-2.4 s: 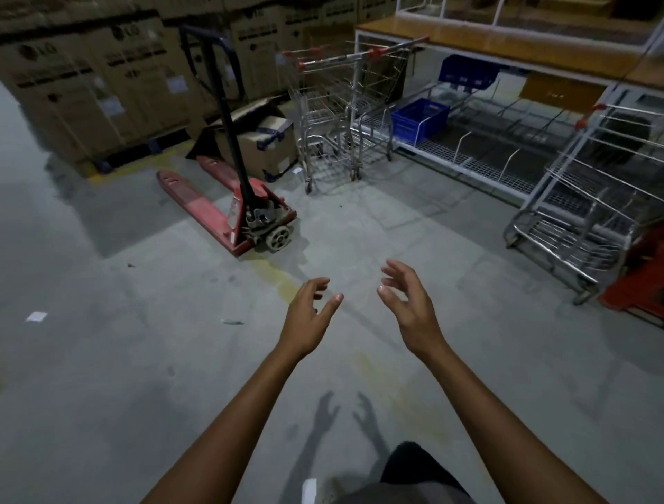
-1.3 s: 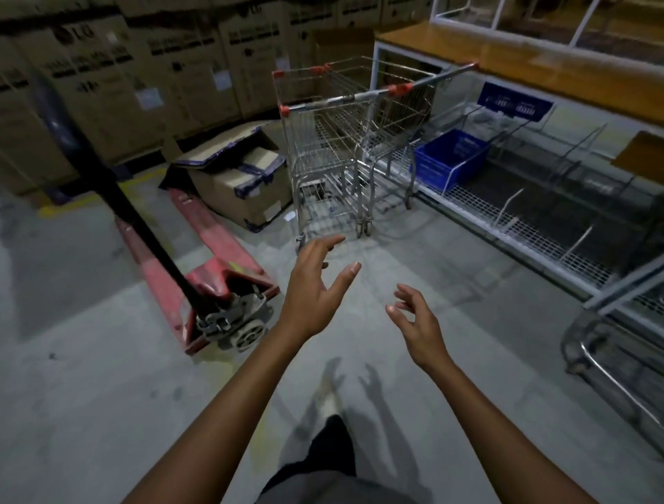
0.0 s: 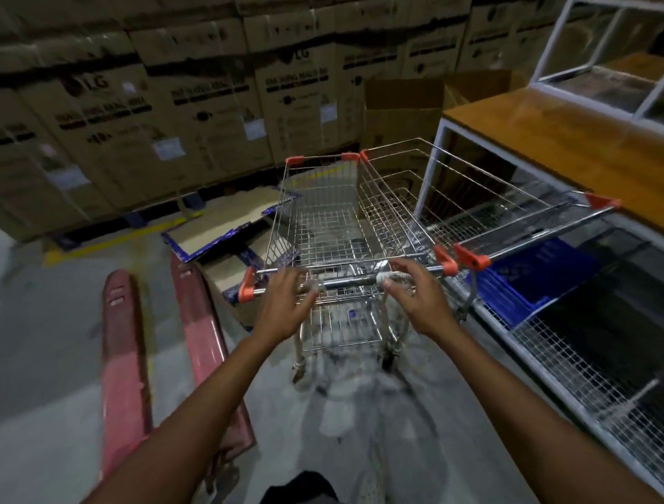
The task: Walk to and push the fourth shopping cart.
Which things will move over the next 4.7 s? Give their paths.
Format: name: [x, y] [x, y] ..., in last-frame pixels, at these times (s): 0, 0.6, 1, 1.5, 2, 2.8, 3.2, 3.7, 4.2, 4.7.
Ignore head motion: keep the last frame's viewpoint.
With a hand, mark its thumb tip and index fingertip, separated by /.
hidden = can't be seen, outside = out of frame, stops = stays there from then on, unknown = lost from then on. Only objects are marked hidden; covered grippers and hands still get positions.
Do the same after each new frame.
wire shopping cart with two red front corners: [337, 244] [335, 248] [335, 251] [327, 264] [328, 279] [337, 329] [352, 363] [387, 395] [436, 460] outside
left hand: [318, 286]/[308, 274] [315, 273]/[295, 300] [315, 278]/[294, 304] [301, 307]/[278, 332] [282, 345]/[254, 373] [270, 487]/outside outside outside outside outside
right hand: [383, 279]/[387, 260] [377, 260]/[391, 276] [375, 268]/[393, 285] [371, 296]/[388, 310] [361, 341]/[378, 356] [378, 503]/outside outside outside outside outside

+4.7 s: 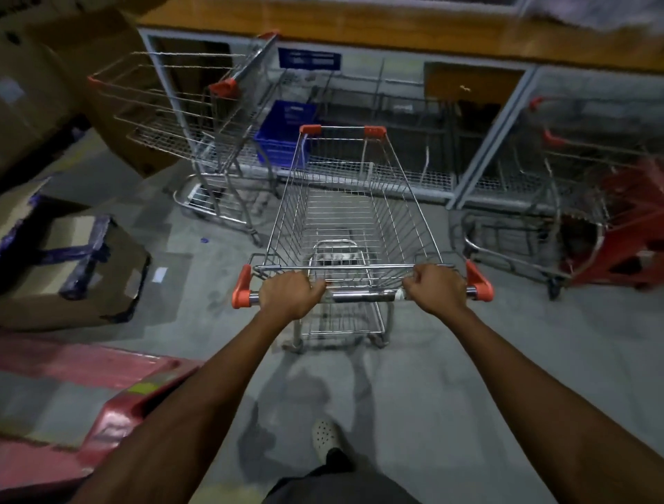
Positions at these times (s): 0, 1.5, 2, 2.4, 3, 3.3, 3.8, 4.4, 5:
wire shopping cart with two red front corners: [348, 227] outside outside outside hidden hidden hidden hidden hidden
left hand: [324, 276]/[301, 298] outside/[495, 483] outside outside unknown
right hand: [408, 278]/[417, 287] outside outside unknown

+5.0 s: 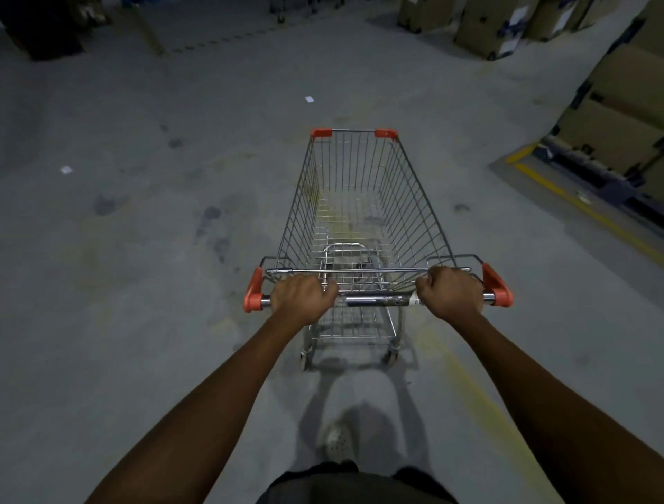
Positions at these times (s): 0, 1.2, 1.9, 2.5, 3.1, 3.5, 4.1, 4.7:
wire shopping cart with two red front corners: [356, 229] [367, 84] [315, 33] [294, 2] outside outside outside outside
left hand: [333, 278]/[311, 297] [354, 118]/[342, 137] [308, 61]/[301, 72] [291, 22]/[286, 39] [260, 3]/[258, 12] outside/[235, 2] outside outside
right hand: [422, 275]/[434, 290] [408, 112]/[416, 120] [351, 51]/[358, 61] [324, 16]/[330, 21] outside/[297, 1] outside outside outside

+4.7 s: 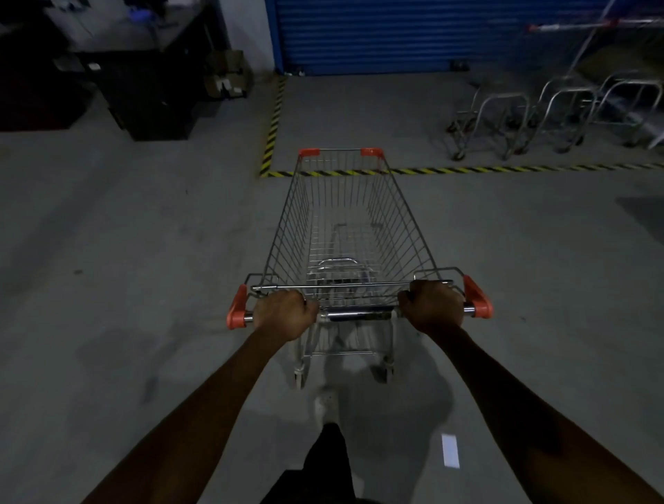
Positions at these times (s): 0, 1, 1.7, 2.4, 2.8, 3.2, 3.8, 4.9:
wire shopping cart with two red front corners: [344, 244] [410, 101] [442, 57] [458, 32] [468, 20] [464, 12] [461, 6] [473, 3]
left hand: [312, 296]/[295, 312] [384, 142]/[370, 155] [421, 84]/[402, 100] [443, 50]/[426, 73] [449, 45]/[439, 56] [452, 30]/[439, 47] [449, 26]/[440, 38] [446, 24]/[445, 30]
right hand: [403, 288]/[417, 298] [438, 139]/[447, 147] [462, 92]/[468, 101] [478, 62]/[483, 69] [485, 47]/[490, 54] [481, 39]/[485, 45] [480, 30]/[483, 37] [480, 25]/[483, 33]

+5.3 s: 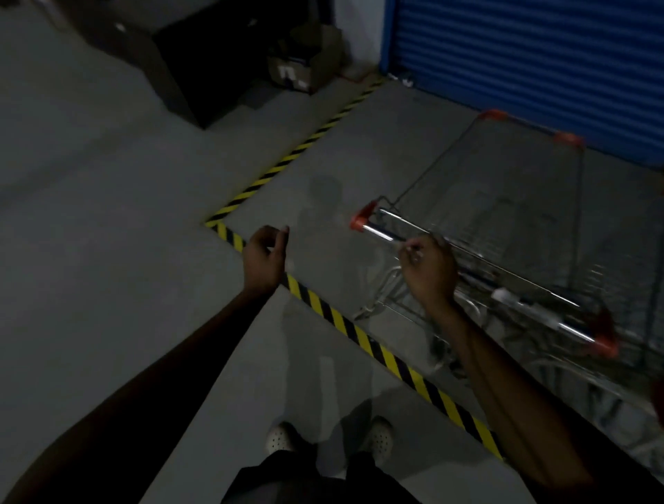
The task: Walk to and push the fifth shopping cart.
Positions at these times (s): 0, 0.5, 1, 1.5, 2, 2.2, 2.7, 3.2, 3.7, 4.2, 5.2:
left hand: [284, 228]/[282, 249] outside outside outside outside outside outside unknown
right hand: [402, 252]/[403, 252] outside outside outside outside outside outside outside unknown

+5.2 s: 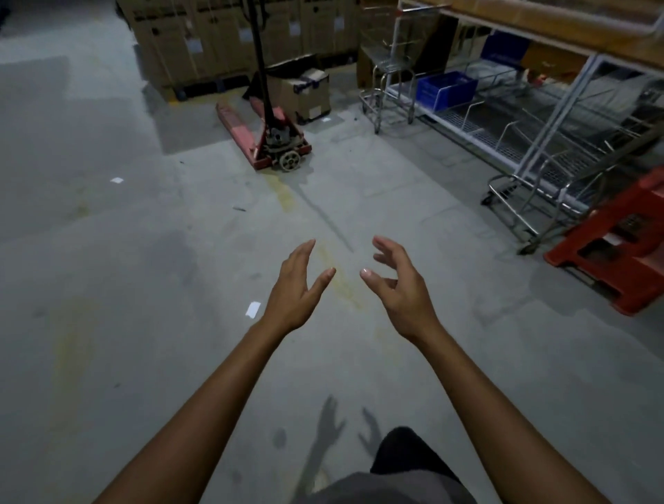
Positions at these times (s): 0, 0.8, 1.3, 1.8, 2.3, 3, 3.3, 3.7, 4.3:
wire shopping cart with one red front corner: [394, 57] [394, 57] [394, 57] [394, 57] [394, 57] [394, 57] outside stops
left hand: [330, 268]/[313, 240] [386, 60]/[374, 51] [379, 36]/[371, 33] [393, 57]/[387, 57] outside outside [415, 4]/[413, 3] [413, 8]/[407, 17] [402, 12]/[398, 17]
right hand: [361, 267]/[375, 237] [397, 120]/[404, 112] [391, 68]/[396, 64] [405, 8]/[408, 6] [408, 22]/[411, 19] [422, 0]/outside [426, 3]/[428, 4] [424, 7]/[430, 12] [418, 11]/[425, 13]

